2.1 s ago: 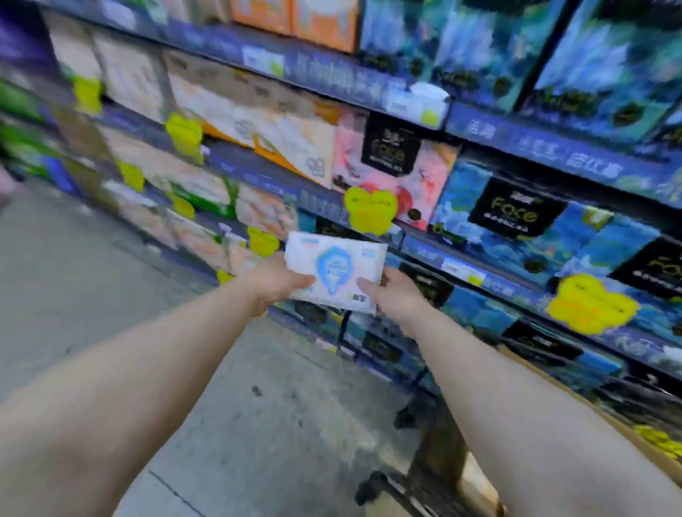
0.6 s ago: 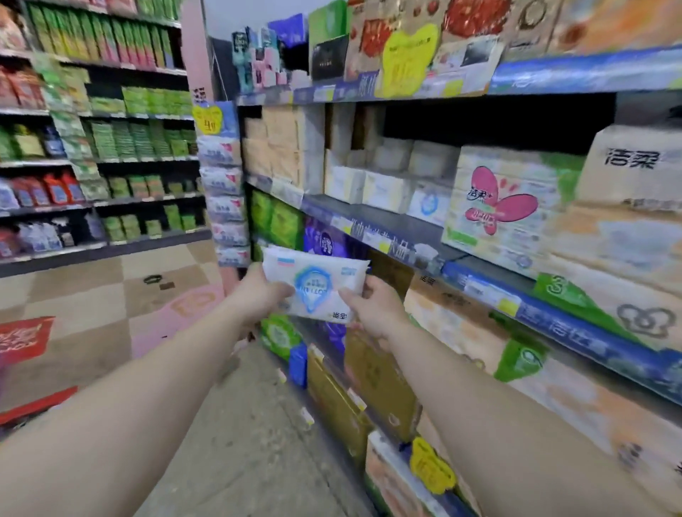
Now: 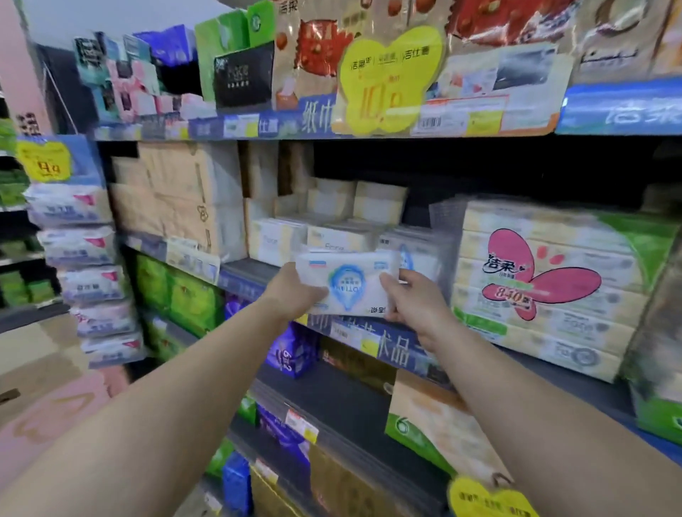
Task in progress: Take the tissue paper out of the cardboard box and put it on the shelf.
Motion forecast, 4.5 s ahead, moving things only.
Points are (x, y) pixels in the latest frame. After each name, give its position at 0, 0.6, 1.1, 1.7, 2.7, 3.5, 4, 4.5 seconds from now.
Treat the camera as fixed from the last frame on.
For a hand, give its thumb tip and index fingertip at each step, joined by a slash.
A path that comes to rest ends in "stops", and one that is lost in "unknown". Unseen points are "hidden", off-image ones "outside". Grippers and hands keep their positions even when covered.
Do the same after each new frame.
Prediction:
white tissue pack with blue droplet: (346, 284) (380, 272) (375, 251) (378, 266) (392, 265) (390, 262) (379, 259) hidden
left hand: (327, 292)/(323, 279) (366, 279)/(362, 262) (380, 247)/(379, 237) (358, 275)/(358, 271) (367, 265)/(360, 262) (378, 280)/(380, 258) (387, 303)/(389, 286) unknown
right hand: (383, 272)/(380, 274) (400, 289)/(411, 274) (382, 272)/(428, 253) (399, 273)/(417, 251) (425, 274)/(437, 267) (408, 283)/(431, 263) (408, 309)/(424, 293) unknown

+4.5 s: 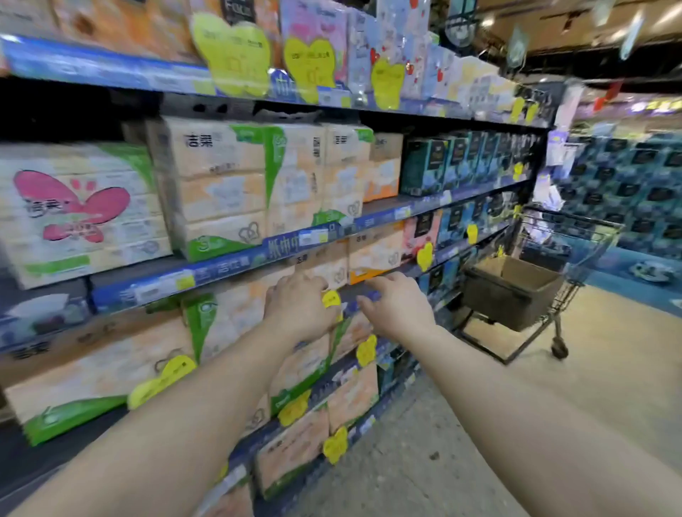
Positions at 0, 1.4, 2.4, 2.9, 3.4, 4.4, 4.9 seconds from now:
white tissue pack with blue droplet: hidden hidden (509, 290) (509, 290) (506, 294) (519, 270) (516, 240)
left hand: (343, 305)/(326, 289) (569, 244)/(559, 238) (521, 257)/(509, 253) (523, 285)/(510, 285) (517, 298)/(502, 301) (519, 274)/(510, 276) (515, 241)/(507, 243)
right hand: (357, 292)/(367, 279) (576, 240)/(581, 240) (538, 254)/(537, 252) (526, 277)/(518, 275) (511, 293)/(505, 290) (525, 269)/(521, 271) (524, 238)/(522, 240)

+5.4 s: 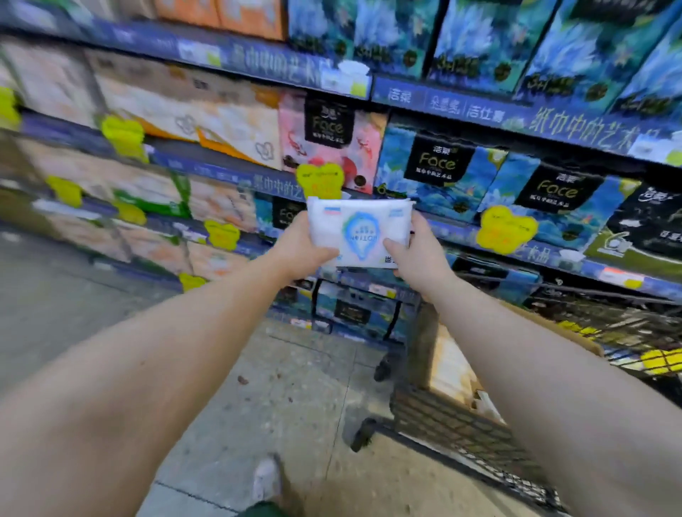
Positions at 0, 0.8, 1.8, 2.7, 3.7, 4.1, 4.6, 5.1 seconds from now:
white tissue pack with blue droplet: (360, 232) outside outside outside outside outside outside outside
left hand: (340, 246)/(327, 219) outside outside outside outside outside outside outside
right hand: (386, 235)/(402, 206) outside outside outside outside outside outside outside

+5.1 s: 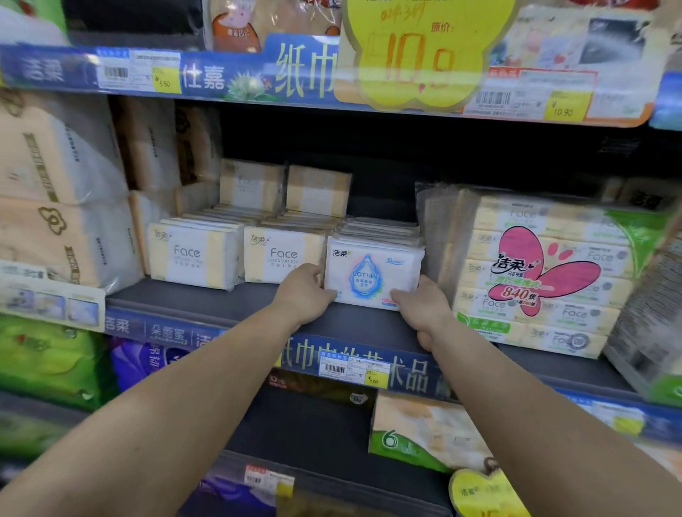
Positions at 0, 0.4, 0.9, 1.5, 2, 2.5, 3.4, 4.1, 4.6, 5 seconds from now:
left hand: (335, 291)/(318, 273) (342, 328)/(324, 289) outside/(412, 460) unknown
right hand: (393, 293)/(398, 282) (386, 319)/(408, 278) outside/(503, 494) unknown

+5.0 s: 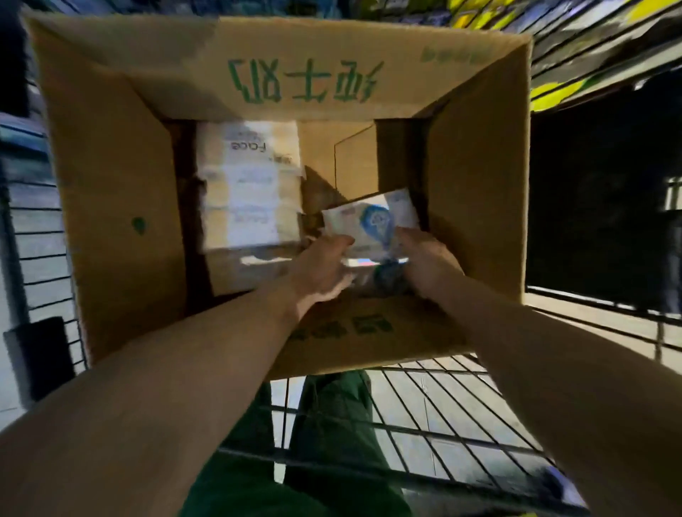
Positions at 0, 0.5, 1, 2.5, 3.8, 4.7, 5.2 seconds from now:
white tissue pack with blue droplet: (371, 267) (357, 253) (367, 221) outside hidden hidden hidden
right hand: (395, 249)/(388, 239) (377, 246)/(376, 234) (381, 225)/(411, 190) unknown

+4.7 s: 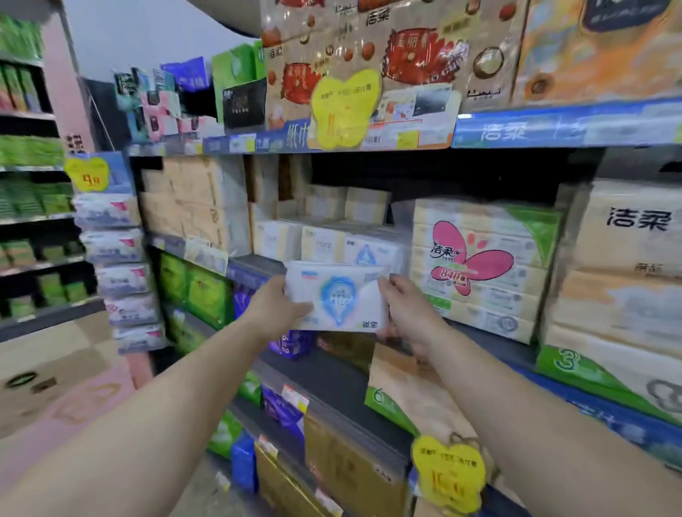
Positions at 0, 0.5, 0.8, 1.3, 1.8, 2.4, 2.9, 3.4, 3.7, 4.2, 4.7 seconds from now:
white tissue pack with blue droplet: (337, 298) (346, 262) (332, 259) (326, 242) (333, 257) (351, 260) (348, 257) (340, 255) (336, 262) hidden hidden
left hand: (309, 304)/(300, 291) (332, 266)/(326, 254) (336, 253)/(337, 220) (344, 242)/(351, 237) (333, 268)/(333, 263) (355, 269)/(359, 256) (351, 268)/(358, 248) (350, 265)/(341, 245) (456, 392)/(451, 342) unknown
right hand: (376, 273)/(371, 282) (369, 279)/(378, 267) (363, 286)/(375, 268) (343, 282)/(360, 270) (370, 267)/(375, 250) (381, 273)/(397, 268) (375, 280)/(394, 258) (375, 283)/(405, 269) (491, 414)/(544, 391) unknown

